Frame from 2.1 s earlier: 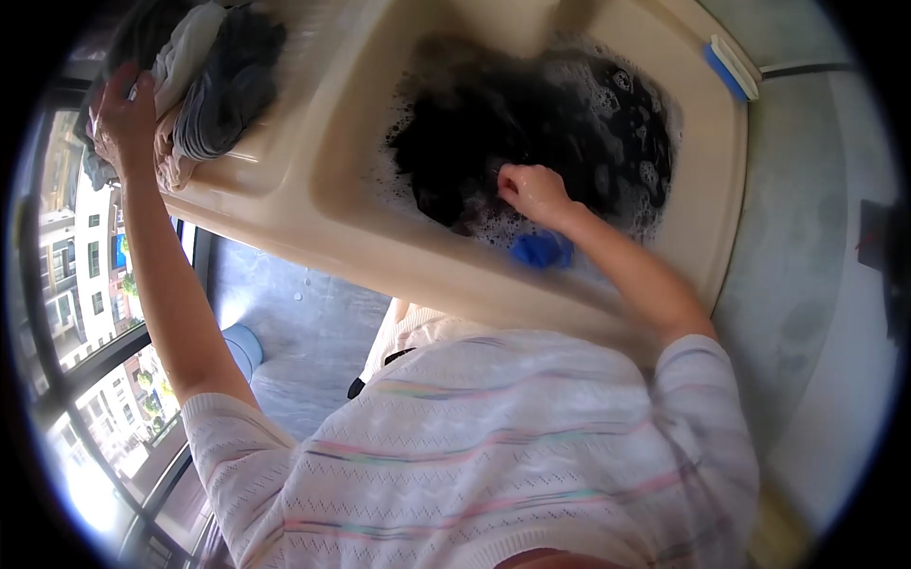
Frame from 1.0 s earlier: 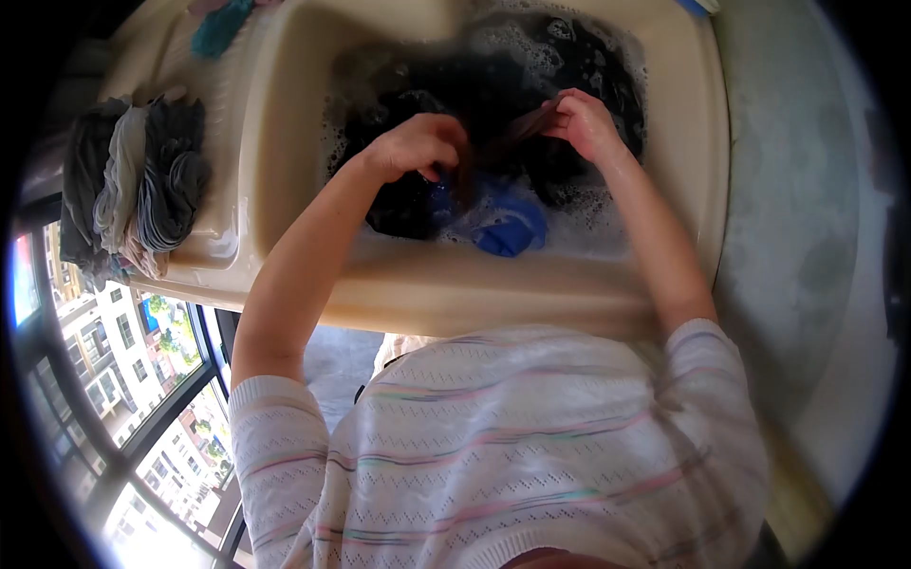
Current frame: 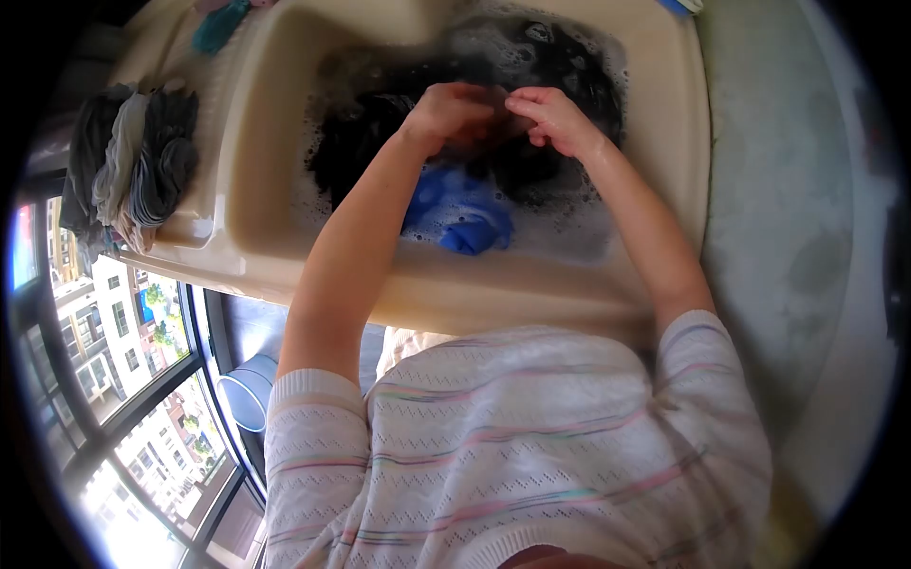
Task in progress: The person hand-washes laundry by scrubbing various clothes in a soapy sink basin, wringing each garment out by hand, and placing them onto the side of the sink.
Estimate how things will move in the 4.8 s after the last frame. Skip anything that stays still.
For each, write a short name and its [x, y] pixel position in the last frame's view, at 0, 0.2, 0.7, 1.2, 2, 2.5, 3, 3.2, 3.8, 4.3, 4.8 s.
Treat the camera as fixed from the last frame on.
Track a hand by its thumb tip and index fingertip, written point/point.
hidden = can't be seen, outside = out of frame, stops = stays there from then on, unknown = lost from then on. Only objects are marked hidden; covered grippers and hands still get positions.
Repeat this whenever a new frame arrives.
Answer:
sheer brown sock: [484, 128] [488, 123] [499, 120] [504, 115] [475, 110] [492, 115] [508, 88] [526, 93] [512, 106] [441, 137] [450, 84]
left hand: [488, 109]/[486, 96] [473, 94]/[475, 80] [488, 96]/[489, 91] [451, 52]/[461, 62] [438, 39]/[446, 52] [474, 113]/[467, 94] [489, 114]/[492, 104] [513, 134]/[514, 122] [482, 102]/[483, 94] [456, 73]/[483, 87] [433, 44]/[449, 65]
right hand: [508, 101]/[504, 108] [522, 91]/[519, 99] [524, 74]/[520, 85] [529, 71]/[521, 74] [489, 107]/[486, 95] [516, 104]/[520, 100] [512, 51]/[512, 63] [530, 46]/[525, 58] [538, 111]/[535, 106] [446, 133]/[440, 119] [501, 102]/[496, 81]

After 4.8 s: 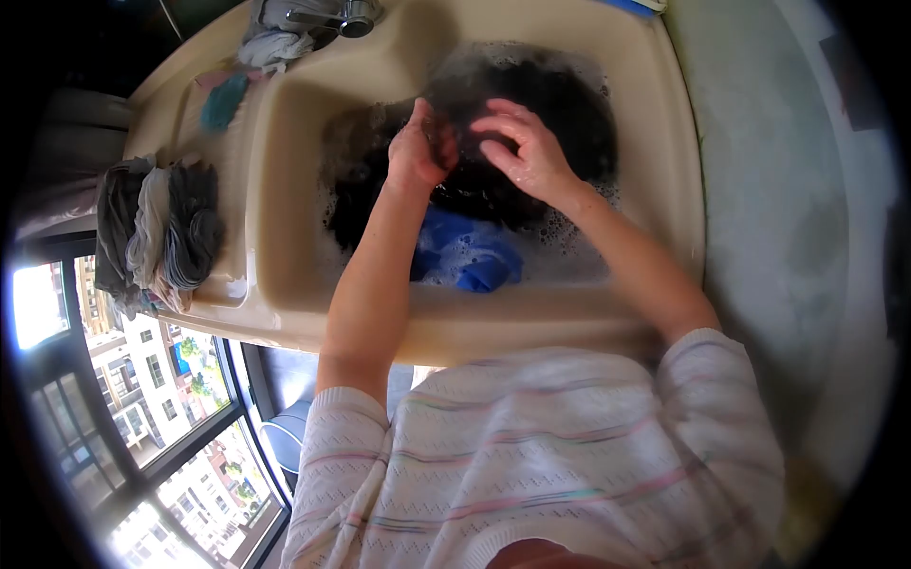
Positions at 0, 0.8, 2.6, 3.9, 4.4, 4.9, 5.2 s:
sheer brown sock: [438, 139] [372, 114] [202, 190] stops
small black garment: [548, 107] [548, 107] [546, 147] [502, 92] [506, 96] [475, 90] [459, 108]
large black garment: [370, 192] [415, 178] [424, 140] [497, 214] stops
left hand: [419, 101]/[436, 119] [396, 103]/[386, 106] [398, 121]/[404, 104] [458, 123]/[460, 116] [452, 92]/[480, 108] [431, 77]/[441, 76] [417, 97]/[447, 101]
right hand: [488, 148]/[479, 129] [446, 202]/[429, 170] [542, 185]/[539, 179] [537, 61]/[550, 49] [519, 97]/[530, 90] [510, 76]/[523, 80] [461, 112]/[474, 105]

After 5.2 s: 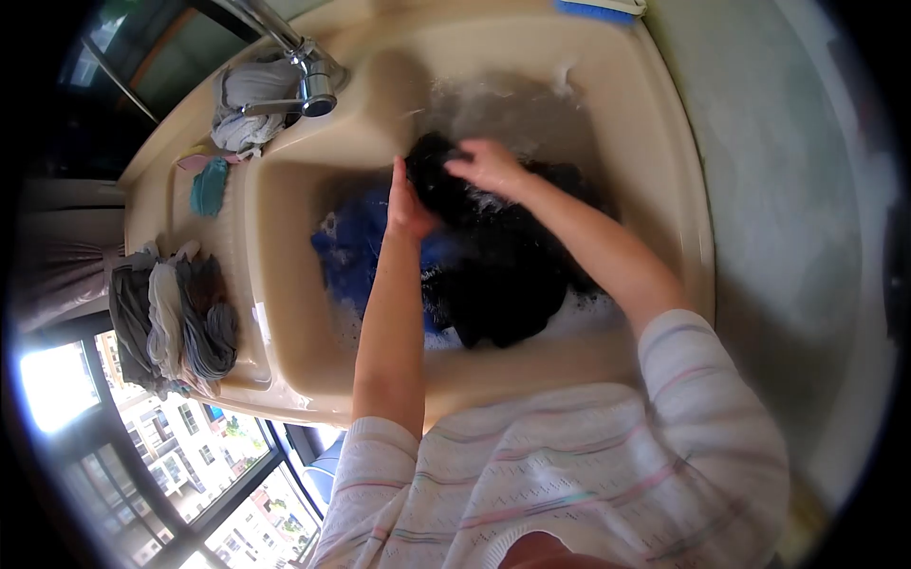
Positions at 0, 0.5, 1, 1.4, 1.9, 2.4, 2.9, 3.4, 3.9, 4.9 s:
small black garment: [444, 178] [469, 139] [468, 184] [452, 171] [457, 179] [465, 173] [440, 95] [462, 174] [463, 177] [456, 200]
left hand: [401, 159]/[433, 154] [390, 188]/[394, 168] [427, 199]/[418, 193] [366, 186]/[370, 184] [367, 182]/[384, 178] [352, 183]/[353, 178] [269, 158]/[270, 141] [369, 233]/[364, 220] [336, 278]/[344, 259] [404, 307]/[405, 286]
right hand: [449, 169]/[461, 156] [539, 123]/[539, 106] [458, 144]/[467, 126] [519, 170]/[522, 165] [504, 145]/[509, 130] [533, 82]/[535, 74] [612, 5]/outside [558, 136]/[564, 130] [591, 129]/[585, 116] [563, 219]/[555, 193]

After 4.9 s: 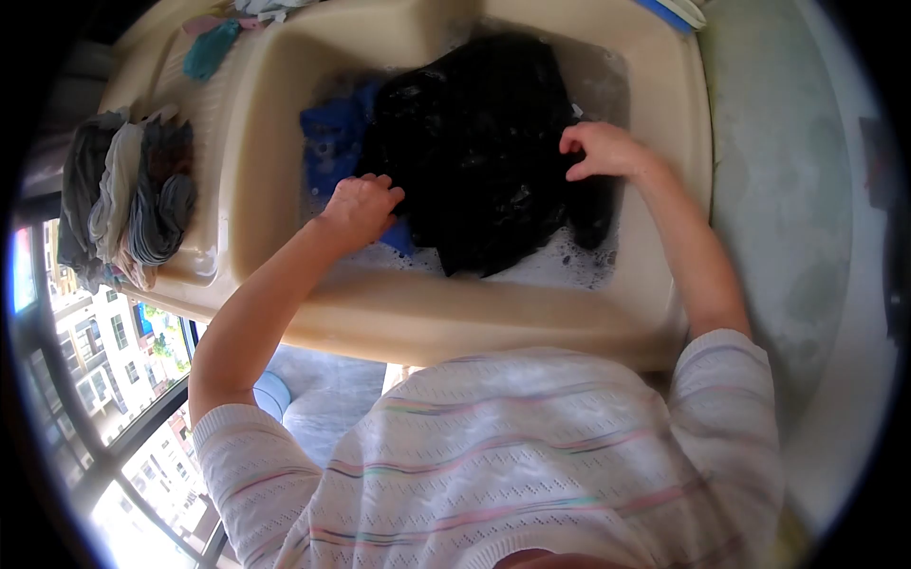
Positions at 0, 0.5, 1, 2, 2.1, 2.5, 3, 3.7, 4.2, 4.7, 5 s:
small black garment: [477, 121] [479, 110] [468, 102] [475, 99] [476, 104] [528, 11] [494, 78] [453, 66] [446, 101] [449, 82] [462, 93]
left hand: [387, 218]/[393, 196] [400, 138]/[397, 138] [438, 99]/[449, 106] [471, 123]/[474, 109] [469, 135]/[466, 113] [452, 144]/[452, 130] [452, 160]/[455, 146] [471, 113]/[445, 62] [442, 116]/[441, 71] [437, 80]/[437, 45] [487, 100]/[489, 95]
right hand: [575, 173]/[573, 147] [575, 137]/[576, 137] [499, 111]/[492, 102] [478, 141]/[471, 103] [498, 139]/[487, 113] outside [538, 32]/[526, 9] [466, 46]/[396, 16] [430, 156]/[430, 76] [442, 31]/[430, 40] [444, 32]/[442, 46]

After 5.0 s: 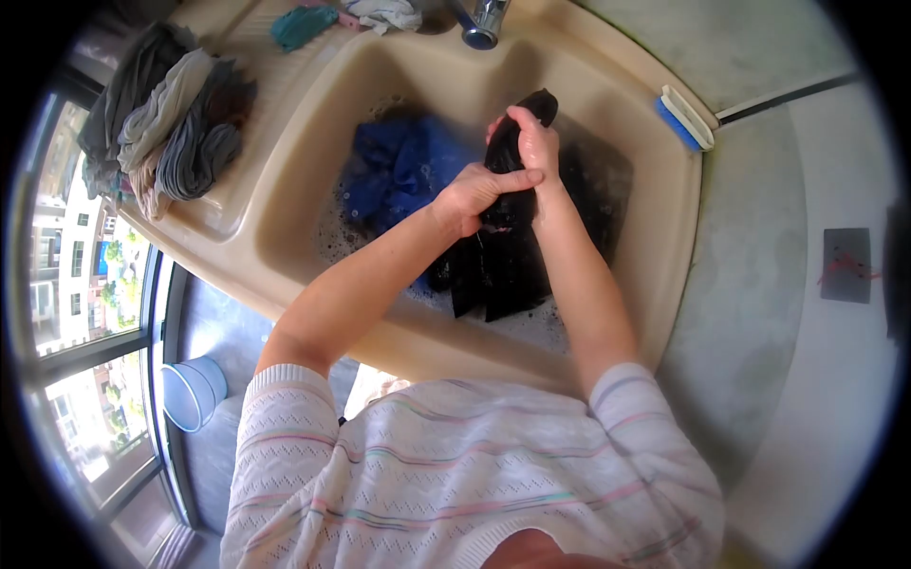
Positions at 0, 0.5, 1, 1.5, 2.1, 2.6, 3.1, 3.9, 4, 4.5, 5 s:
small black garment: [512, 159] [537, 160] [494, 158] [507, 165] [506, 150] [523, 173] [507, 157] [511, 160] [504, 163] [501, 163] [176, 57]
left hand: [537, 171]/[533, 167] [532, 209]/[541, 195] [483, 177]/[482, 146] [512, 169]/[521, 142] [533, 172]/[531, 156] [544, 198]/[539, 182] [534, 180]/[512, 180] [529, 195]/[516, 188] [516, 192]/[504, 187] [499, 164]/[482, 130] [159, 78]/[146, 55]
right hand: [513, 105]/[507, 115] [561, 106]/[542, 89] [521, 138]/[525, 134] [526, 160]/[521, 117] [529, 136]/[500, 103] [506, 109]/[512, 120] [506, 93]/[501, 111] [502, 102]/[498, 108] [497, 108]/[494, 114] [514, 163]/[479, 147] [438, 147]/[429, 121]

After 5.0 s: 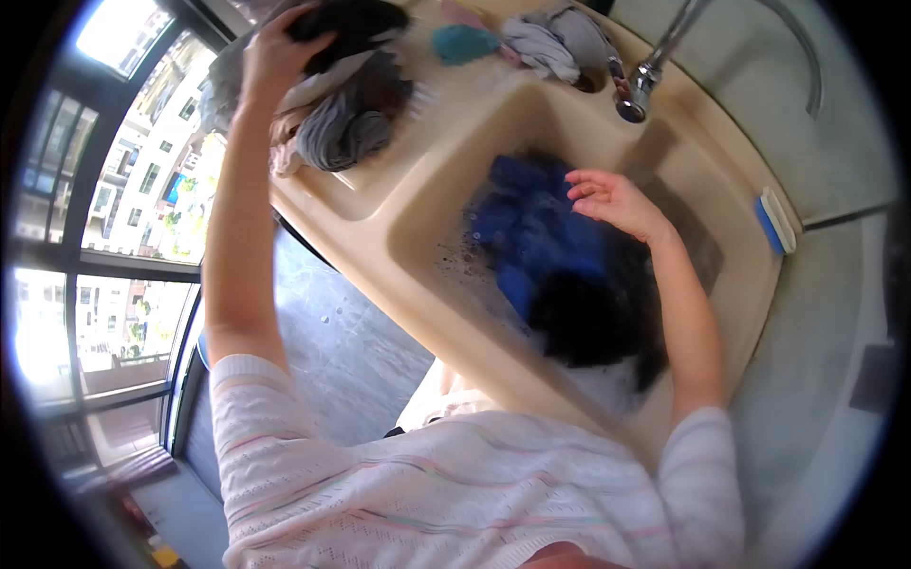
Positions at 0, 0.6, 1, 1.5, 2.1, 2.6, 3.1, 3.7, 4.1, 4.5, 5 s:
small black garment: [346, 28] [317, 42] stops
blue garment: [534, 225] [553, 246] [589, 248] [580, 245] [567, 258] [583, 234] [593, 229] [623, 224] [607, 229] [605, 232] [604, 245]
left hand: [328, 42]/[315, 14] [518, 146]/[537, 115] [578, 260]/[572, 215] [568, 213]/[566, 204] [586, 200]/[588, 220] [595, 174]/[591, 189] [551, 242]/[565, 198] [584, 237]/[589, 226] [574, 245]/[570, 213] [591, 187]/[596, 210] [593, 178]/[593, 189]
right hand: [581, 202]/[574, 175] [605, 238]/[603, 235] [610, 253]/[630, 228] [655, 224]/[658, 218] [582, 220]/[585, 229] [656, 213]/[662, 207] [629, 301]/[626, 303] [609, 237]/[613, 218] [626, 236]/[640, 231] [622, 229]/[629, 224] [641, 219]/[647, 217]

